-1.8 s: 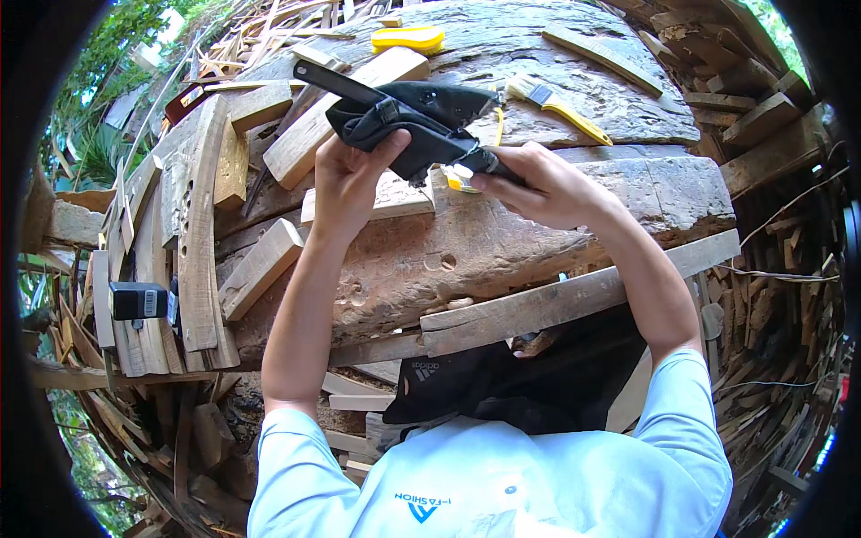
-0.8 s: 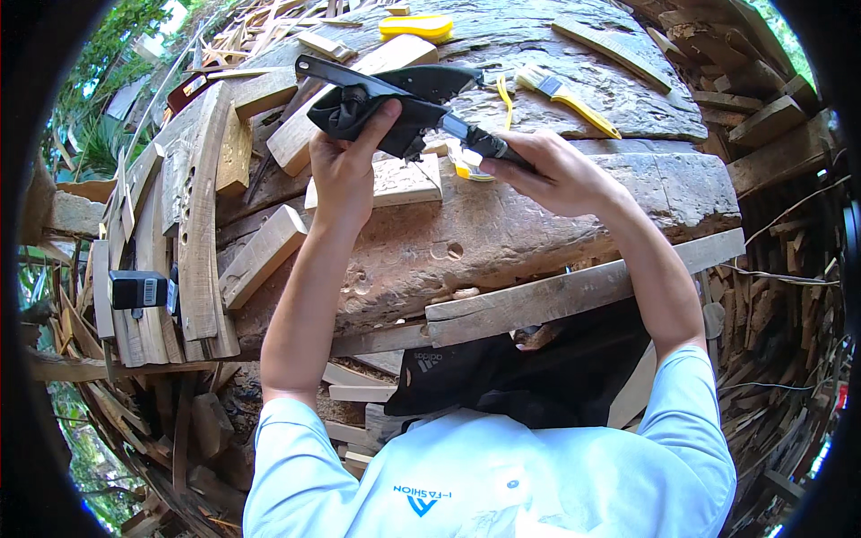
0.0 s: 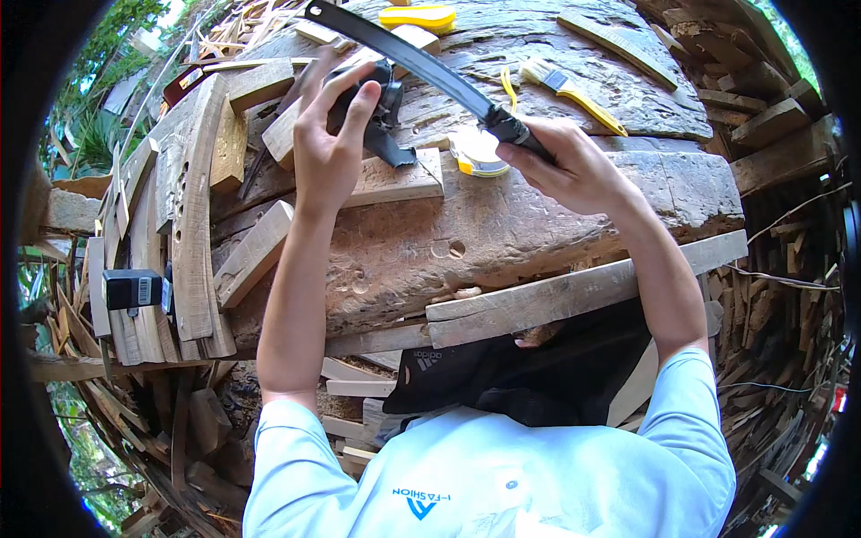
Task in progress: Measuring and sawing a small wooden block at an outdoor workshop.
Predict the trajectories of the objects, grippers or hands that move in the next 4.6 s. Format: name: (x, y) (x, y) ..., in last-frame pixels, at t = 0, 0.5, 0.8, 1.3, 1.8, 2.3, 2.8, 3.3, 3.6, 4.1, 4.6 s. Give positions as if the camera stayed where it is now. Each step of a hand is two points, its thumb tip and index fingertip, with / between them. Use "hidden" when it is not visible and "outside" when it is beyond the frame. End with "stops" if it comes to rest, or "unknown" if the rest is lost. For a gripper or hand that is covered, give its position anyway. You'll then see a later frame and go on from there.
hand saw with black handle: (433, 73) (426, 104) (426, 98) (458, 70) (452, 225) (449, 232) (435, 231) (477, 266) (473, 266) (457, 242) (462, 248)
black fabric pouch: (377, 108) (438, 109) stops
small pale wooden block: (383, 179) (383, 179) (383, 179) (392, 208) (385, 231) (391, 235) (384, 225) (396, 235) (391, 227) (407, 239) (401, 237)
left hand: (376, 92)/(350, 63) (369, 99)/(376, 86) (358, 91)/(367, 78) (409, 230)/(408, 175) (436, 243)/(392, 194) (436, 244)/(397, 196) (424, 239)/(385, 189) (441, 251)/(404, 197) (435, 245)/(403, 190) stops
right hand: (500, 155)/(510, 158) (493, 170)/(501, 166) (494, 160)/(504, 159) (509, 136)/(525, 138) (503, 287)/(521, 282) (497, 294)/(511, 287) (483, 301)/(499, 297) (509, 334)/(529, 334) (507, 329)/(523, 328) (497, 314)/(515, 319) (513, 341)/(517, 321)

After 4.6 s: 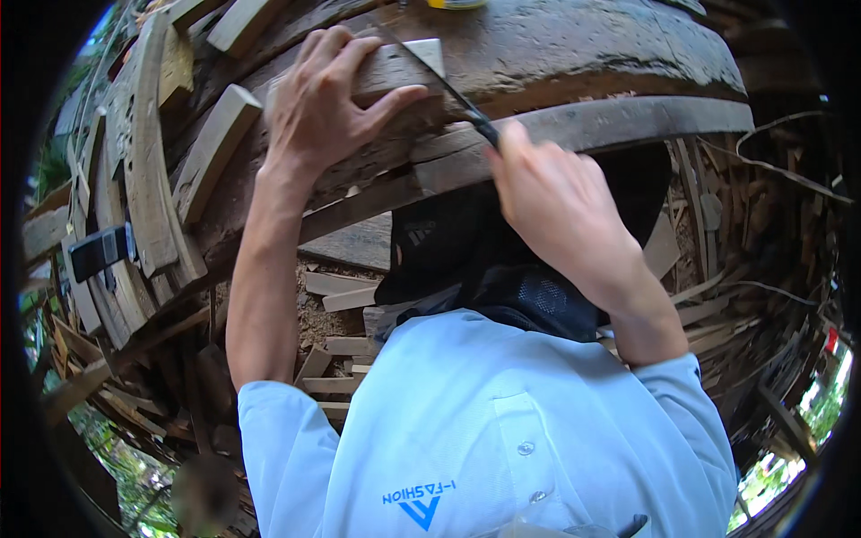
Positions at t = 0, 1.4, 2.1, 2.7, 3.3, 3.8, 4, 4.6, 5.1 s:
hand saw with black handle: (444, 83) (444, 42) (433, 44) (442, 45) (429, 39) (441, 62) (417, 21) (436, 45) (449, 51)
small pale wooden block: (369, 73) (375, 37) (368, 33) (376, 33) (371, 34) (365, 33) (364, 28) (367, 29) (359, 26)
left hand: (413, 87)/(366, 38) (417, 53)/(370, 15) (397, 42)/(358, 7) (413, 52)/(372, 10) (407, 49)/(365, 13) (396, 44)/(358, 12) (392, 40)/(356, 10) (399, 41)/(361, 12) (399, 36)/(361, 12)
right hand: (519, 186)/(520, 160) (500, 121)/(513, 121) (468, 108)/(495, 115) (490, 126)/(500, 108) (460, 106)/(487, 109) (481, 129)/(508, 135) (453, 91)/(478, 91) (486, 138)/(500, 131) (496, 137)/(515, 139)

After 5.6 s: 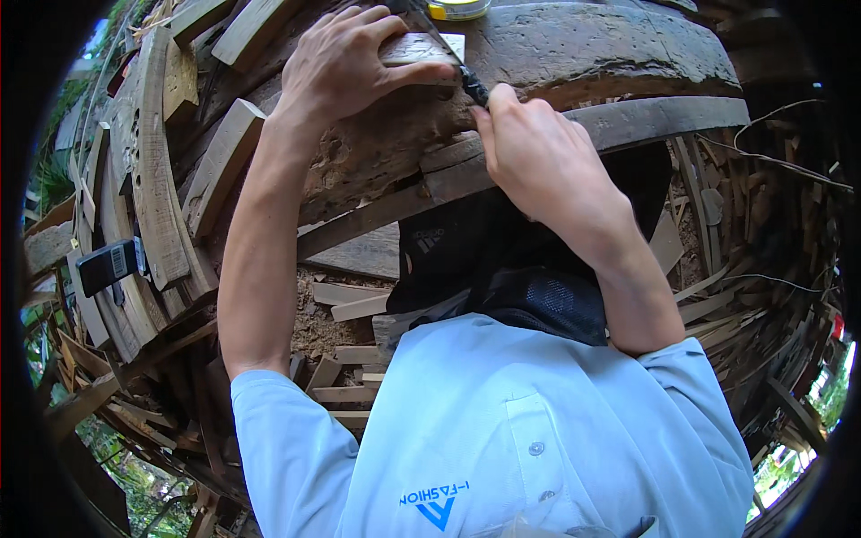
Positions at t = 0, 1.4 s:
small pale wooden block: (394, 54) (343, 32)
left hand: (438, 81)/(399, 29) (384, 38)/(338, 28)

